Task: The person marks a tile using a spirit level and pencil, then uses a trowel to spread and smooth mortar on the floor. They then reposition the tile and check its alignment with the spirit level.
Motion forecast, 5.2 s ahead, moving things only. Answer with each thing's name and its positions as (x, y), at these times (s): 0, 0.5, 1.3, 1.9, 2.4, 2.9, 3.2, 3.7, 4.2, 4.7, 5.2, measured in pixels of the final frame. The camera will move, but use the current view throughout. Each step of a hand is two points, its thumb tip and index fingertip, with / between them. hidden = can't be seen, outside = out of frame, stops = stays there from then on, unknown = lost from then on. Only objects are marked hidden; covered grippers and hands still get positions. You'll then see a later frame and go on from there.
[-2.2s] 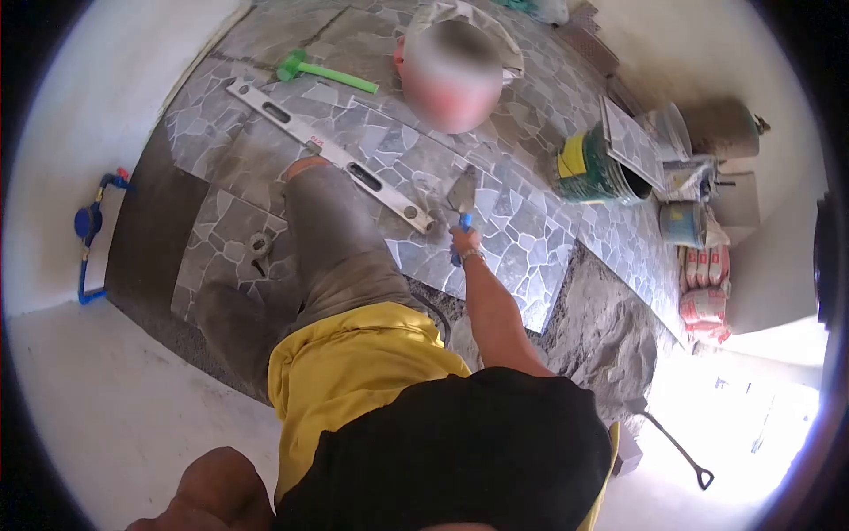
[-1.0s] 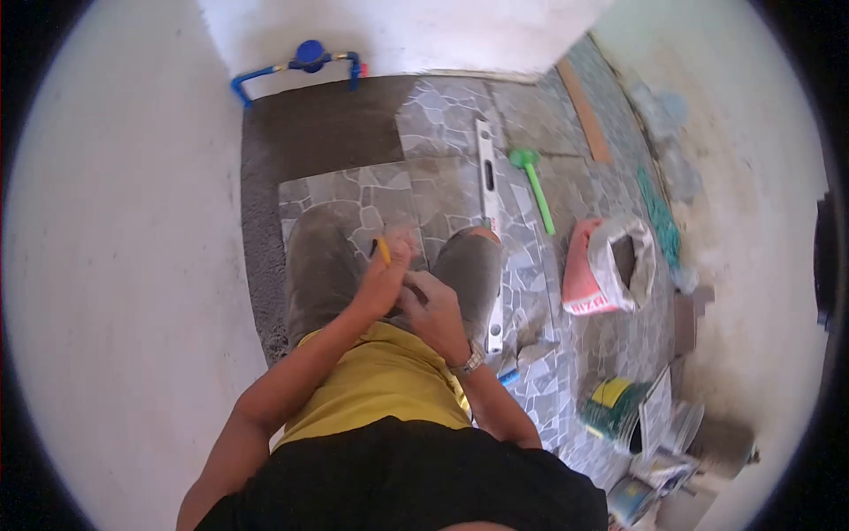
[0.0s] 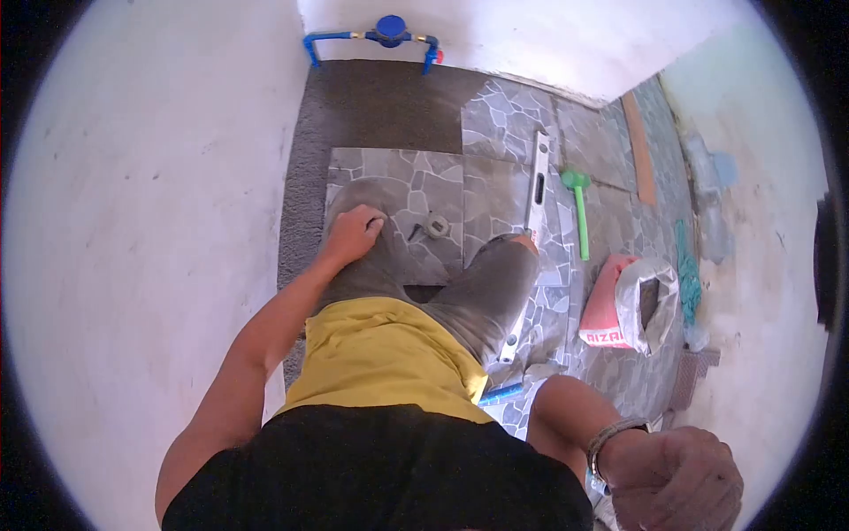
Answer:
left hand: (380, 223)/(381, 218) (379, 224)/(381, 219) (349, 208)/(339, 199) (441, 297)/(439, 290) (440, 266)/(442, 263) (440, 265)/(442, 264) (442, 261)/(444, 264) (442, 259)/(444, 262) (438, 299)/(433, 294) (443, 276)/(445, 274) (446, 275)/(444, 273)

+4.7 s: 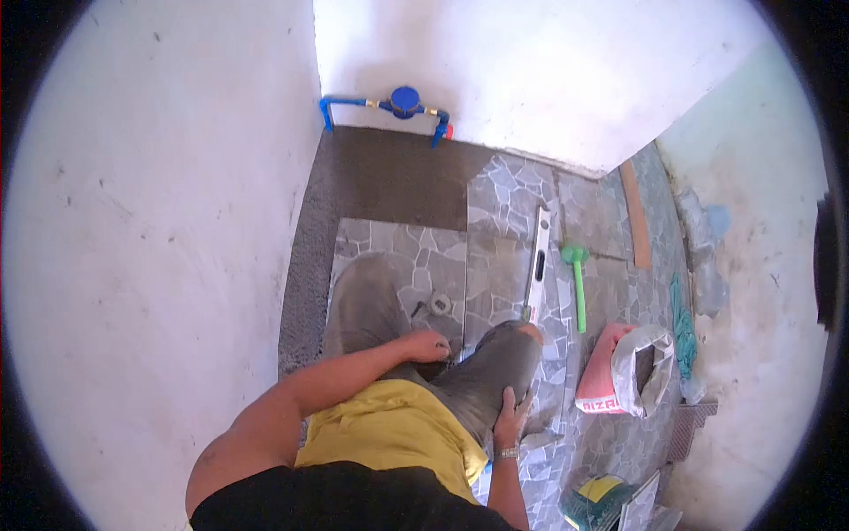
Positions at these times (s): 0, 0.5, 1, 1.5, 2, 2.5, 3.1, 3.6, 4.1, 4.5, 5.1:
left hand: (445, 354)/(446, 352) (448, 354)/(446, 351) (424, 179)/(429, 181) (398, 99)/(397, 93) (393, 89)/(401, 90) (385, 107)/(391, 106) (391, 203)/(391, 204) (405, 119)/(407, 128) (408, 116)/(406, 119) (415, 139)/(413, 134) (340, 303)/(339, 301)
right hand: (509, 391)/(530, 387) (505, 384)/(526, 379) (487, 316)/(499, 312) (492, 304)/(518, 309) (492, 302)/(515, 307) (494, 305)/(508, 307) (491, 300)/(509, 304) (493, 302)/(502, 304) (493, 301)/(502, 305) (493, 301)/(500, 305) (492, 302)/(508, 306)

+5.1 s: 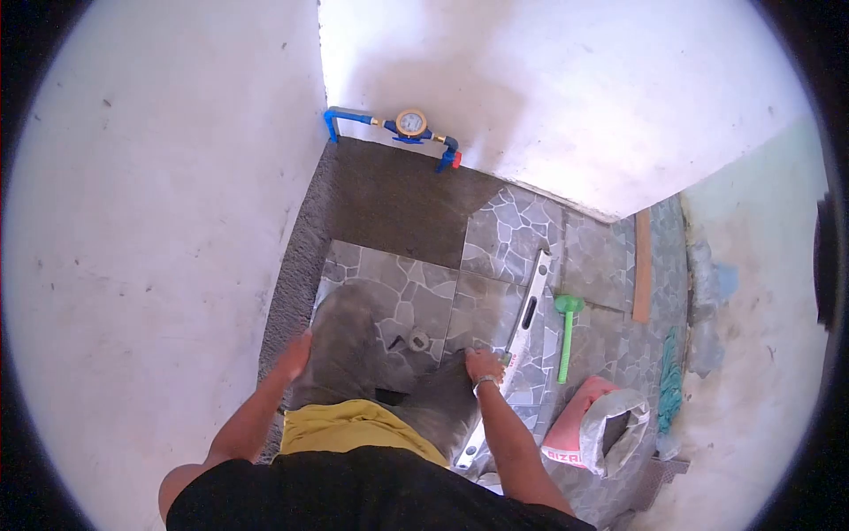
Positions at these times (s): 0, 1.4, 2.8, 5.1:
blue water meter lid: (409, 139) (409, 139) (417, 121) (410, 123)
left hand: (318, 332)/(319, 326) (409, 180)/(408, 168) (412, 124)/(413, 103) (359, 326)/(347, 297)

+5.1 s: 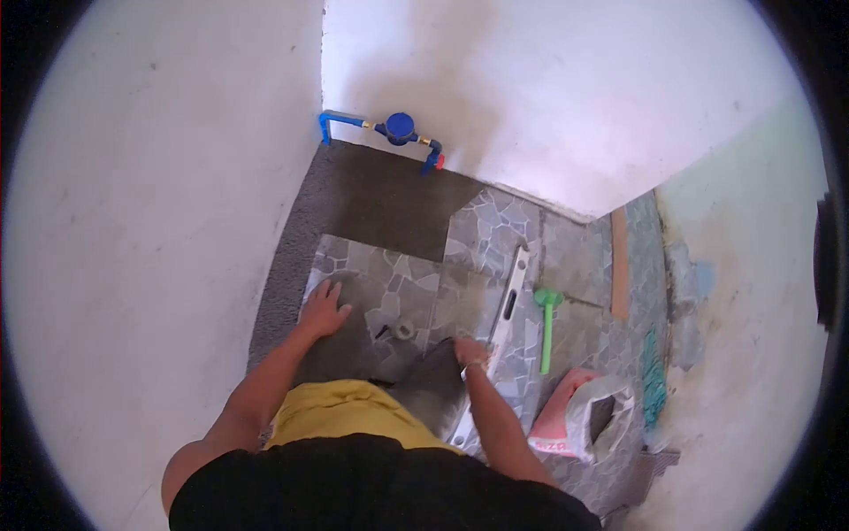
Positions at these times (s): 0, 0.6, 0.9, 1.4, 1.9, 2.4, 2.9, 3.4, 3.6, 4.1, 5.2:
left hand: (349, 309)/(338, 283) (409, 369)/(412, 362) (413, 376)/(411, 378) (418, 401)/(408, 404) (414, 405)/(409, 393) (414, 405)/(409, 391) (415, 380)/(410, 381) (398, 382)/(412, 387) (401, 383)/(412, 386) (411, 382)/(404, 379) (408, 380)/(412, 379)
right hand: (459, 341)/(464, 343) (461, 419)/(482, 411) (409, 439)/(458, 441) (417, 432)/(462, 434) stops

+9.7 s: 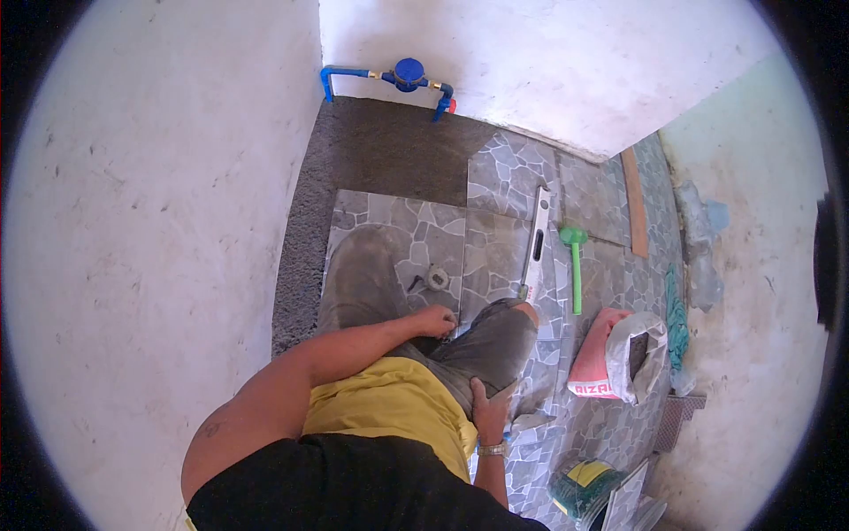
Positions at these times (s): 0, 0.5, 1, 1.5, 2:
left hand: (452, 327)/(454, 328) (451, 327)/(454, 328) (452, 329)/(455, 328) (450, 328)/(455, 327) (459, 342)/(462, 328)

